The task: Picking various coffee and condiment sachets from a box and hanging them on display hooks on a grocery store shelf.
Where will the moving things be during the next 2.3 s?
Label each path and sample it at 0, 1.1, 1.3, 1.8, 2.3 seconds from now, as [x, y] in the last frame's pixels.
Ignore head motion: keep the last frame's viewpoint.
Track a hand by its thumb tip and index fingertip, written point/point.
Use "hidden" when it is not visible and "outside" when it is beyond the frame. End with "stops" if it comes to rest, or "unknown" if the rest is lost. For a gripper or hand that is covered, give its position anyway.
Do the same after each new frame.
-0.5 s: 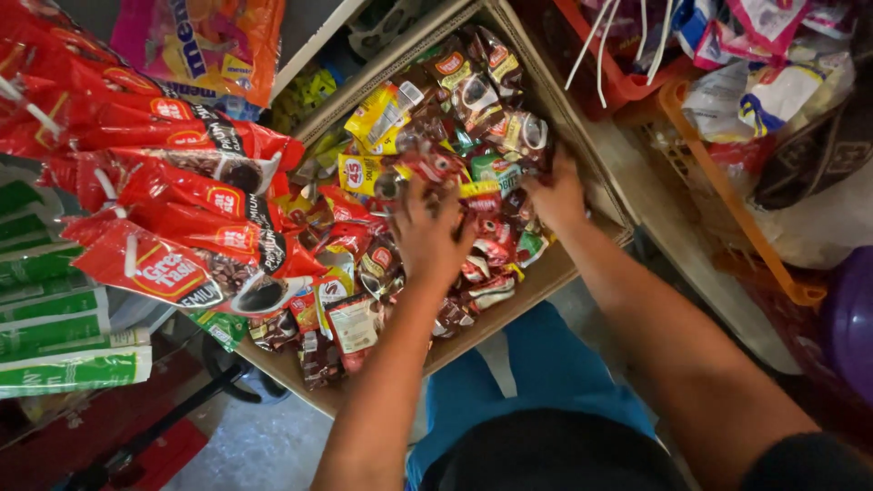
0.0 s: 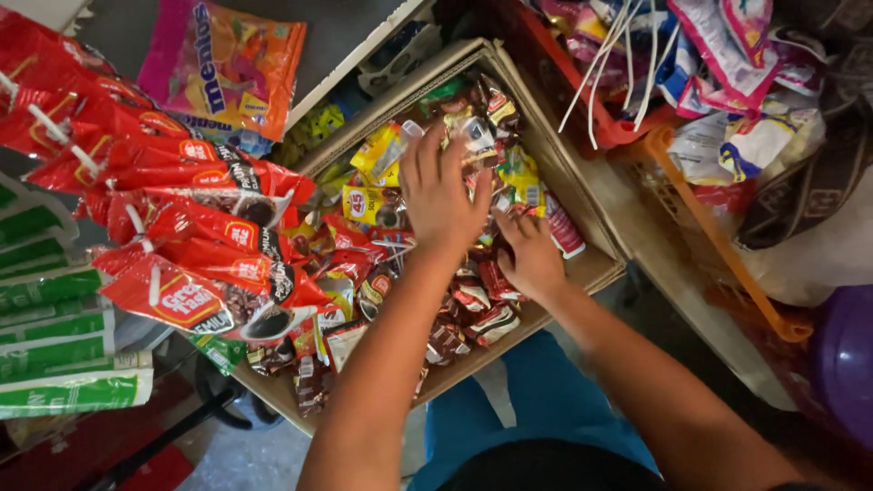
yellow 45 coffee sachet: hidden hidden [242, 288] [242, 288] [316, 267]
left hand: [486, 170]/[460, 135] [392, 263]/[369, 244] [405, 268]/[374, 242] [310, 330]/[295, 311] [322, 322]/[305, 297]
right hand: [502, 256]/[496, 208] [413, 264]/[405, 230] [438, 255]/[425, 219] [413, 288]/[397, 276] [366, 355]/[341, 332]

